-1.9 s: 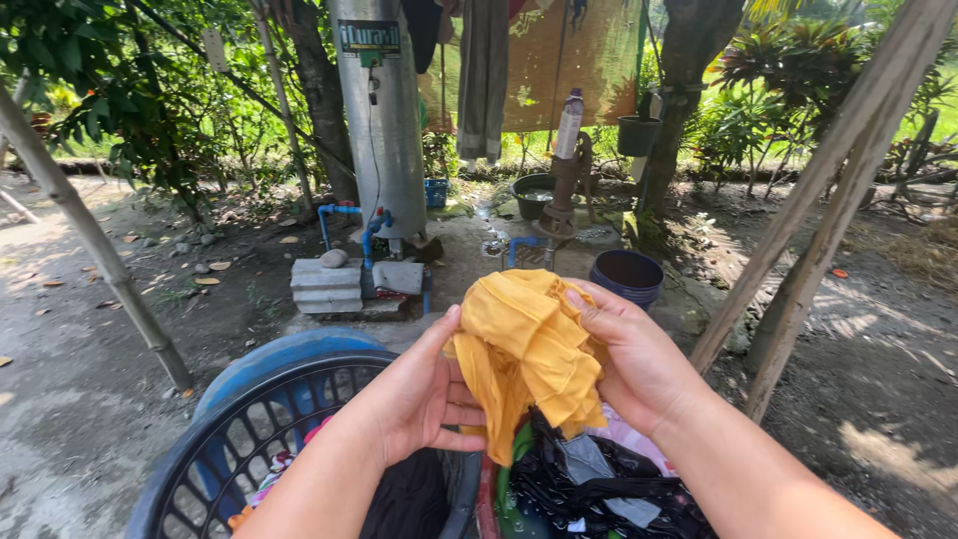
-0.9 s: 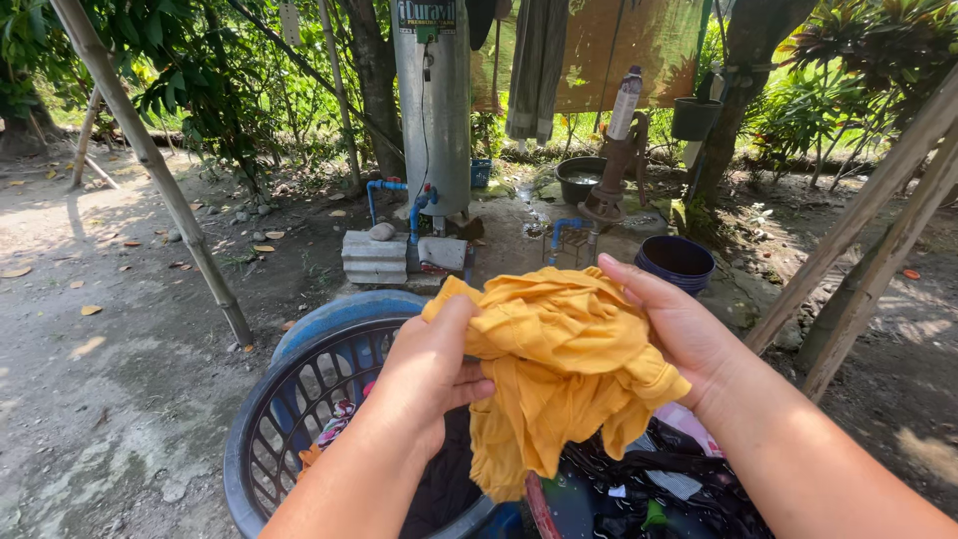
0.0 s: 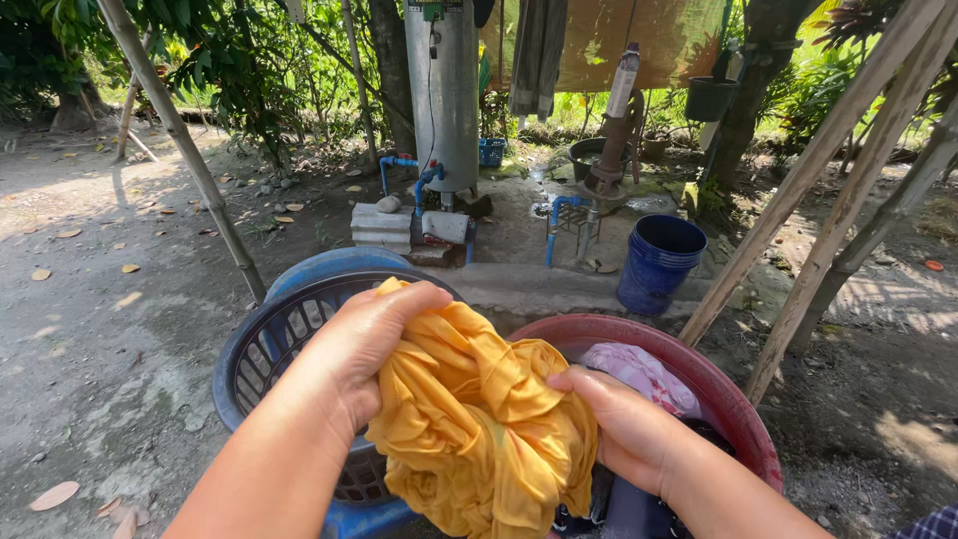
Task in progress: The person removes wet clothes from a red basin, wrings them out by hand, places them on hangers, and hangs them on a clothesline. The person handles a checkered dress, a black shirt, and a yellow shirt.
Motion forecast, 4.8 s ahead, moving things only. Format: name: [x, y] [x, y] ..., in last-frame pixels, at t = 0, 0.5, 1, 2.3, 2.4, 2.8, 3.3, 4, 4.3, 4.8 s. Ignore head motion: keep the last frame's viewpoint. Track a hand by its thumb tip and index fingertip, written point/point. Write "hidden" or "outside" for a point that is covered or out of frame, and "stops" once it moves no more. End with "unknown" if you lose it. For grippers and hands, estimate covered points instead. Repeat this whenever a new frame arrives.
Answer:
yellow shirt: [479, 419] [464, 423] [430, 437] [446, 366] [451, 364] [463, 366] [402, 388] [354, 388] [327, 399] [356, 411]
left hand: [445, 289]/[450, 298] [425, 280]/[421, 288] [337, 291]/[346, 308] [427, 426]/[422, 424] [439, 424]/[429, 422] [433, 382]/[423, 394] [354, 251]/[362, 259] [390, 268]/[366, 271] [284, 276]/[261, 281] [218, 374]/[242, 325]
right hand: [556, 383]/[526, 387] [544, 388]/[512, 405] [504, 384]/[473, 388] [467, 271]/[444, 271] [470, 265]/[447, 268] [511, 238]/[481, 247] [531, 354]/[521, 372] [390, 377]/[379, 379] [426, 409]/[416, 407] [407, 321]/[402, 332]

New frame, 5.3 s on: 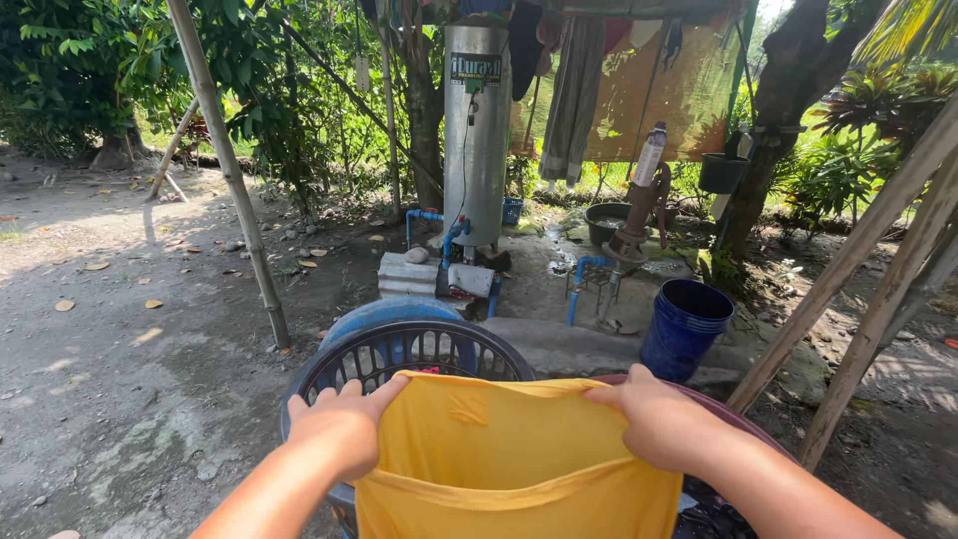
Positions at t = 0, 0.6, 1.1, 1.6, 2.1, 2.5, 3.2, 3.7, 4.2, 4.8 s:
yellow shirt: [509, 479] [501, 477] [498, 489] [505, 485] [503, 481] [511, 459] [517, 478] [523, 462] [532, 464] [522, 445]
left hand: [352, 450]/[403, 375] [350, 421]/[400, 368] [349, 442]/[386, 364] [401, 418]/[403, 354] [365, 429]/[398, 357] [359, 387]/[389, 319] [439, 427]/[471, 364] [455, 423]/[499, 357] [461, 430]/[497, 370] [369, 369]/[409, 298]
right hand: [644, 437]/[589, 400] [652, 442]/[607, 370] [630, 453]/[604, 369] [601, 424]/[613, 358] [649, 461]/[615, 371] [651, 420]/[617, 331] [581, 445]/[544, 354] [575, 420]/[539, 336] [576, 411]/[543, 330] [665, 384]/[639, 317]

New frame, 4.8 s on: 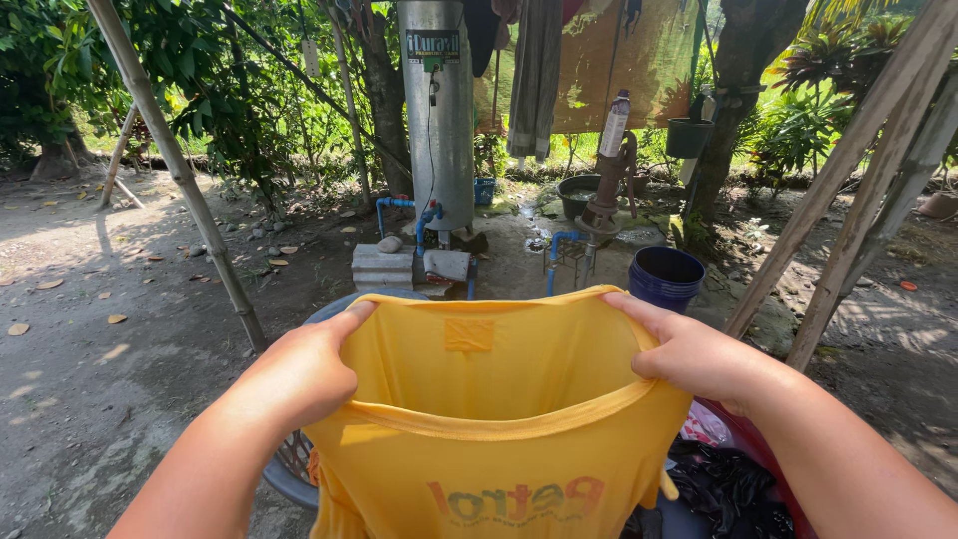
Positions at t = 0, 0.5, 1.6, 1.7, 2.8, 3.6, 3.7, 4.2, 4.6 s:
yellow shirt: [494, 442] [529, 442] [700, 322] [744, 324] [807, 314] [788, 313] [787, 313] [703, 330] [631, 357]
gray plastic hanger: hidden hidden hidden hidden outside outside outside outside [715, 240]
left hand: [325, 379]/[366, 298] [403, 366]/[415, 293] [805, 184]/[805, 121] [858, 172]/[857, 112] [914, 203]/[909, 165] [888, 206]/[868, 174] [885, 207]/[866, 176] [764, 230]/[762, 209] [675, 256]/[681, 245]
right hand: [636, 366]/[608, 298] [658, 388]/[610, 333] outside outside outside outside outside [957, 228]/[939, 227] [783, 311]/[762, 332]

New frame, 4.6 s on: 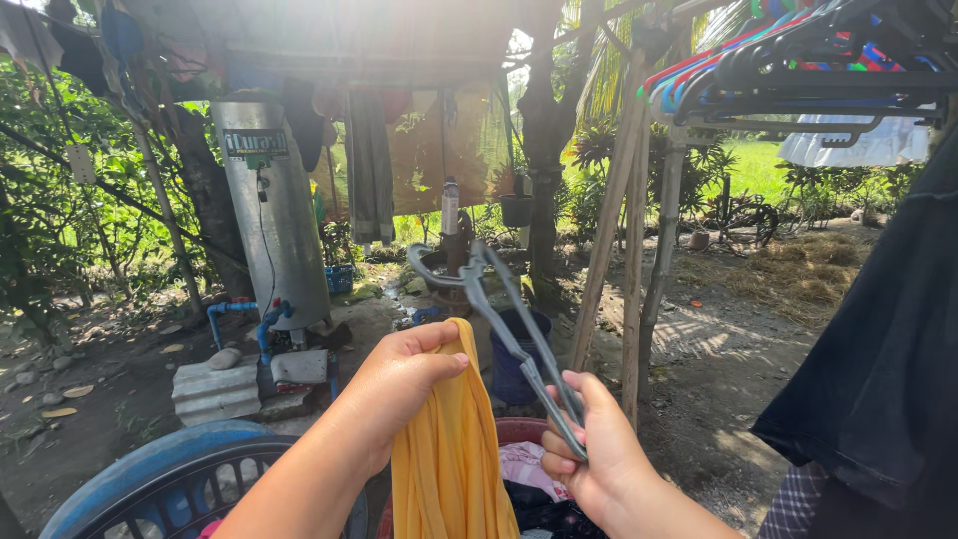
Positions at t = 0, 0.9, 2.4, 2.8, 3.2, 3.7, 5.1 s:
yellow shirt: [446, 457] [325, 525] outside outside outside outside outside
gray plastic hanger: [509, 322] [331, 347] [360, 489] [352, 442] [371, 440] [371, 394] [277, 471]
left hand: [466, 352]/[476, 336] [355, 381]/[363, 401] [228, 453]/[301, 381] [281, 450]/[354, 377] [350, 460]/[377, 412] [312, 423]/[297, 409] outside/[164, 524]
right hand: [570, 375]/[559, 397] [386, 432]/[377, 388] [378, 485]/[379, 487] [360, 431]/[354, 431] [375, 422]/[388, 433] [368, 377]/[386, 380] outside

